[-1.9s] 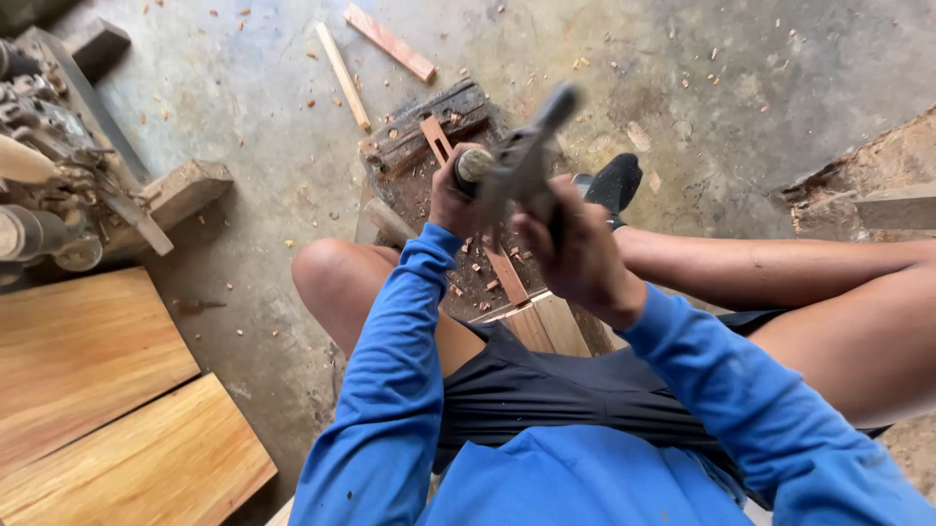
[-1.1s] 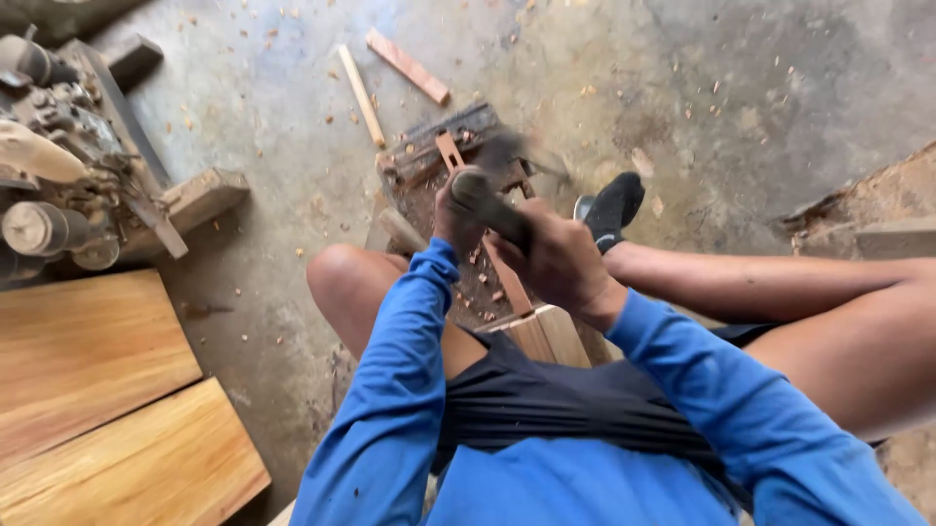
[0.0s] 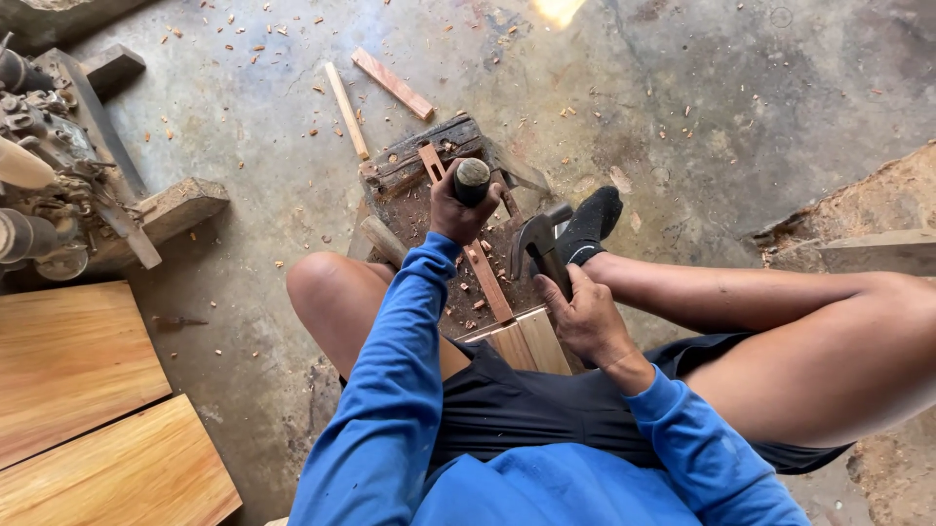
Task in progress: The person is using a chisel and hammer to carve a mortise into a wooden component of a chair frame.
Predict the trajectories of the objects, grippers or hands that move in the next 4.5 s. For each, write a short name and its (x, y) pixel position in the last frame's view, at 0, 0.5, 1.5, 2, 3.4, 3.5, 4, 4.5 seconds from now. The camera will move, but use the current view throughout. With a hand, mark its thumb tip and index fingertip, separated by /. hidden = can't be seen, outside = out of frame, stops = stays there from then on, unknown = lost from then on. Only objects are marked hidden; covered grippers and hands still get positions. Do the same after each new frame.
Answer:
claw hammer: (547, 257) (540, 206) (518, 173) (519, 172) (474, 220) (518, 219) (561, 254) (573, 274)
black-handled chisel: (469, 183) (472, 180) (467, 183) (469, 183) (462, 197) (462, 198) (403, 146) (419, 186)
left hand: (499, 186)/(488, 176) (500, 185)/(489, 174) (502, 189)/(493, 171) (507, 191)/(494, 173) (480, 207)/(473, 186) (469, 205)/(463, 181) (422, 129)/(413, 131) (454, 175)/(440, 174)
right hand: (539, 278)/(553, 287) (532, 241)/(545, 245) (510, 215)/(532, 216) (514, 214)/(533, 218) (485, 260)/(512, 242) (501, 268)/(513, 224) (555, 279)/(558, 286) (570, 293)/(566, 312)

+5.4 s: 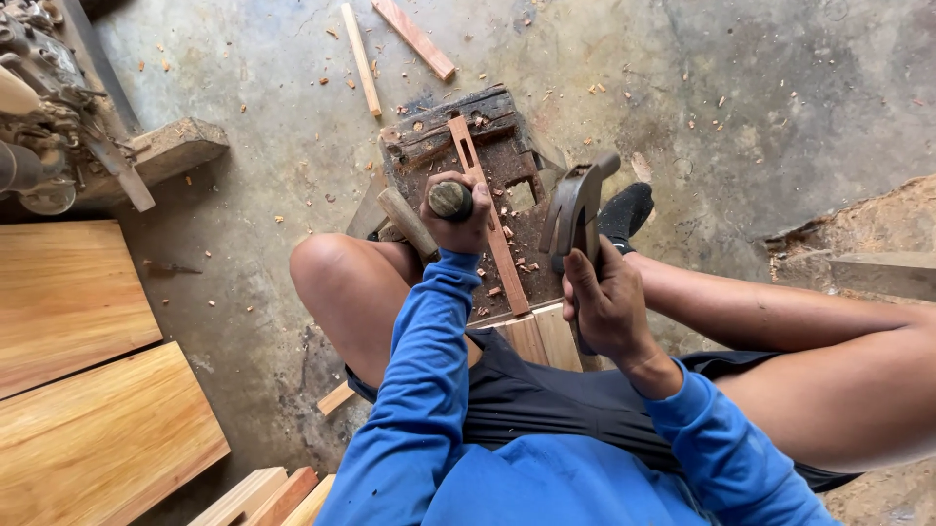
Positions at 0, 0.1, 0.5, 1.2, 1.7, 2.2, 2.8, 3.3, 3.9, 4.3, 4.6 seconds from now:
claw hammer: (579, 219) (575, 214) (542, 157) (496, 193) (499, 191) (530, 180) (575, 222) (416, 254) (448, 235) (502, 212) (589, 242)
black-handled chisel: (450, 202) (449, 202) (448, 206) hidden hidden (459, 149) (466, 167) (409, 226) (447, 211) (436, 179) (428, 155)
left hand: (480, 186)/(467, 181) (479, 184)/(467, 181) (478, 187)/(464, 185) (500, 193)/(486, 184) (497, 189)/(481, 164) (491, 148)/(470, 143) (501, 159)/(482, 160) (611, 131)/(593, 121) (548, 159)/(533, 147) (493, 191)/(481, 172) (462, 150)/(449, 149)
right hand: (573, 255)/(563, 262) (566, 249)/(558, 251) (542, 223)/(552, 208) (520, 227)/(548, 198) (515, 230)/(552, 209) (533, 226)/(550, 215) (567, 255)/(573, 258) (430, 290)/(455, 262) (475, 283)/(507, 248) (527, 251)/(544, 231) (577, 279)/(588, 274)

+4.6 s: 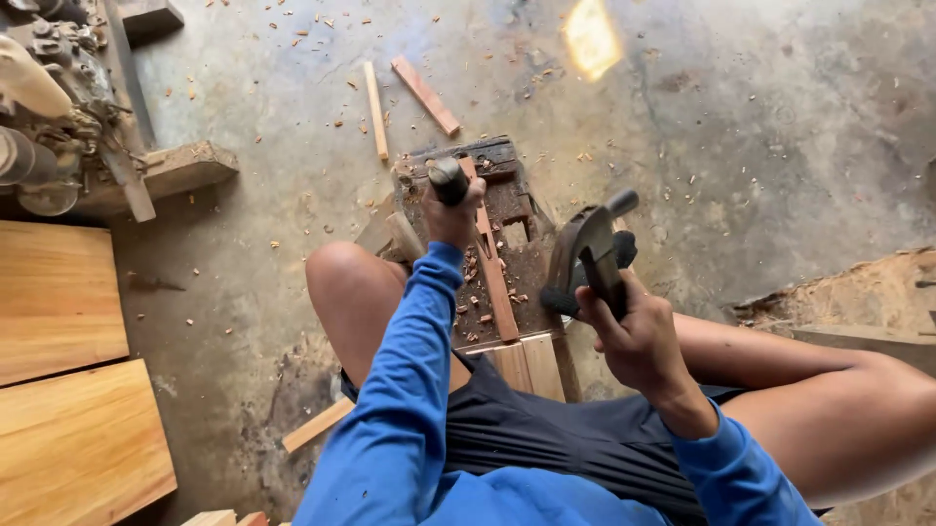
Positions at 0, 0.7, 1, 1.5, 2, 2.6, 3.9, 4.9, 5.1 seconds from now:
claw hammer: (595, 260) (588, 243) (553, 195) (479, 222) (513, 221) (566, 217) (495, 211) (577, 261) (608, 270)
black-handled chisel: (449, 181) (463, 220) (466, 227) (456, 226) (493, 208) (457, 206) hidden (449, 185) (470, 197)
left hand: (480, 180)/(468, 178) (492, 210)/(481, 205) (493, 214)/(482, 209) (489, 218)/(478, 214) (520, 205)/(505, 197) (490, 199)/(475, 193) (510, 222)/(514, 219) (480, 184)/(462, 174) (502, 195)/(485, 191)
right hand: (583, 291)/(591, 291) (575, 278)/(582, 279) (542, 241)/(547, 231) (486, 258)/(511, 228) (531, 254)/(548, 223) (552, 258)/(579, 236) (518, 254)/(544, 236) (565, 296)/(573, 294) (593, 289)/(591, 294)

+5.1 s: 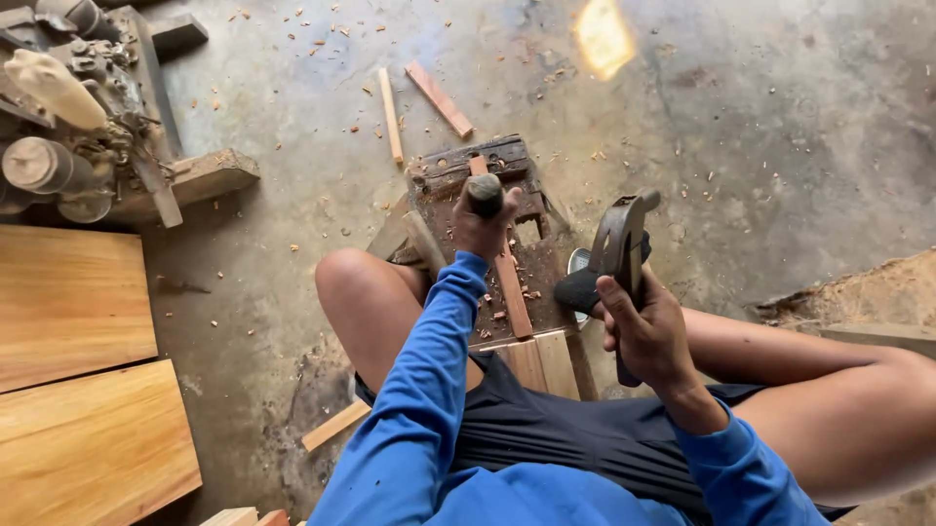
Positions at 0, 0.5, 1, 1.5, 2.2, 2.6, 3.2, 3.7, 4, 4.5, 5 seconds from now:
claw hammer: (620, 263) (609, 216) (531, 215) (587, 259) (650, 304) (638, 311) (618, 290) (573, 246) (552, 154) (483, 100) (480, 117)
black-handled chisel: (484, 196) (504, 211) (506, 213) (508, 216) (552, 226) (518, 243) stops
wooden-handled chisel: (424, 241) (424, 241) (424, 241) (424, 241) (424, 241) (424, 241) (452, 184) (465, 138) (471, 140) (472, 139) (494, 183)
left hand: (515, 193)/(499, 189) (534, 207)/(517, 200) (527, 227)/(517, 213) (536, 218)/(518, 208) (567, 247)/(584, 228) (489, 216)/(470, 192) (443, 173)/(444, 161) (489, 138)/(476, 134) (500, 147)/(477, 135) (497, 144)/(474, 132) (494, 180)/(511, 182)
right hand: (605, 282)/(604, 287) (593, 261)/(590, 259) (535, 267)/(570, 256) (570, 295)/(576, 297) (634, 329)/(622, 337) (622, 337)/(615, 349) (604, 315)/(597, 327) (561, 267)/(561, 283) (552, 188)/(556, 188) (495, 129)/(517, 120) (488, 141)/(516, 139)

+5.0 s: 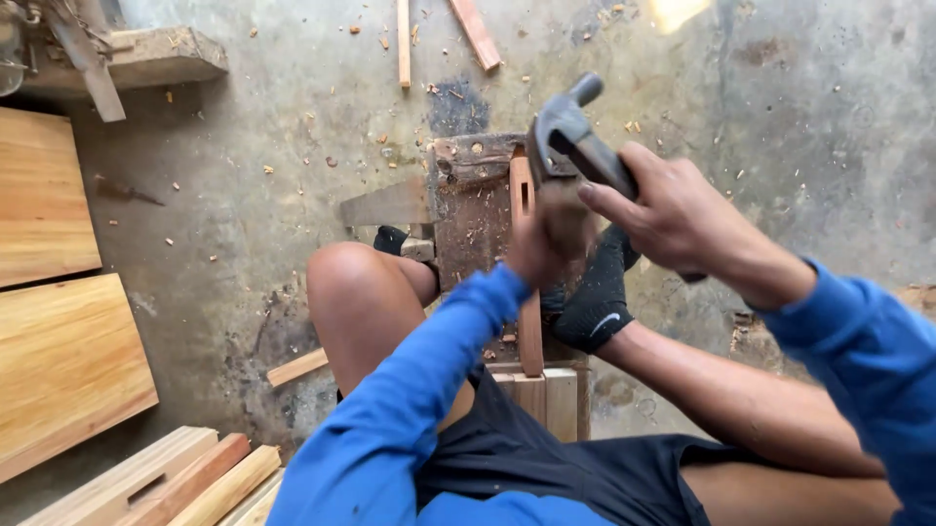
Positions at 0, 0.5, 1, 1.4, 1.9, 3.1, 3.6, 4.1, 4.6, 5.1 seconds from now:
claw hammer: (582, 146) (738, 77) (645, 76) (638, 139) (580, 134) (581, 127) (705, 367) (683, 399) (675, 402) (661, 398)
wooden-handled chisel: (563, 216) (552, 150) (552, 153) (589, 299) (549, 158) (548, 155) (598, 401) (582, 314) (592, 314) (599, 310)
left hand: (561, 208)/(577, 205) (577, 160)/(561, 141) (578, 168)/(563, 151) (597, 312)/(609, 282) (574, 169)/(562, 166) (571, 173)/(558, 163) (615, 386)/(611, 374) (565, 301)/(567, 280) (603, 277)/(578, 262) (612, 277)/(587, 264)
right hand: (588, 191)/(621, 187) (728, 25)/(712, 58) (591, 93)/(599, 105) (627, 181)/(650, 192) (611, 172)/(608, 152) (589, 176)/(607, 145) (659, 394)/(670, 367) (645, 413)/(656, 396) (639, 420)/(649, 404) (626, 428)/(637, 407)

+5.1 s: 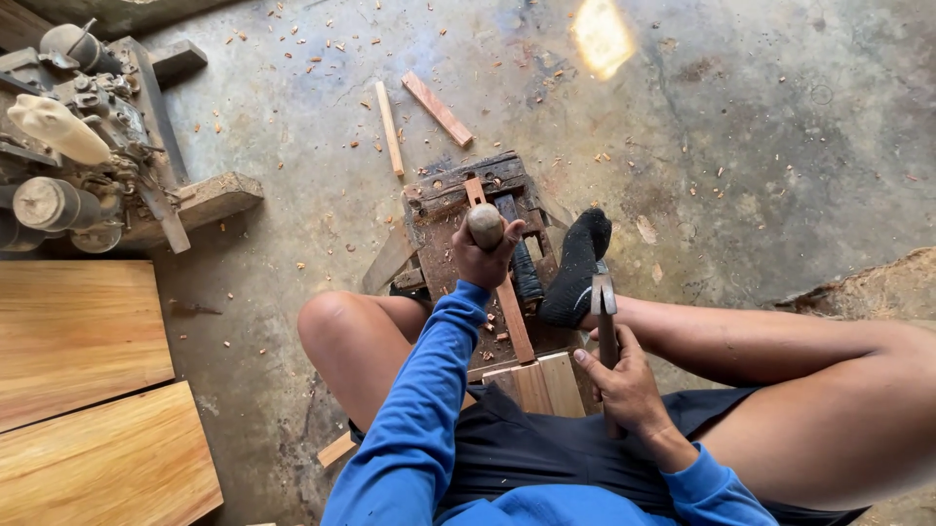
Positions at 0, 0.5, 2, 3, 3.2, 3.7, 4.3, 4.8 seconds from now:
claw hammer: (604, 321) (554, 220) (551, 385) (607, 316) (588, 318) (591, 311) (550, 395) (575, 467)
wooden-handled chisel: (486, 228) (500, 236) (517, 326) (524, 341) (527, 340) (524, 341) (522, 331) (523, 324)
left hand: (520, 224)/(504, 223) (530, 234)/(512, 231) (539, 350)/(521, 331) (512, 322)/(533, 325) (515, 318)/(532, 321) (516, 321)/(523, 332) (511, 300)/(528, 313) (512, 298)/(526, 309)
right hand: (580, 354)/(590, 338) (533, 276)/(549, 253) (544, 382)/(558, 366) (599, 338)/(603, 351) (584, 349)/(590, 345) (581, 349)/(584, 329) (579, 391)/(588, 368) (563, 418)/(574, 398)

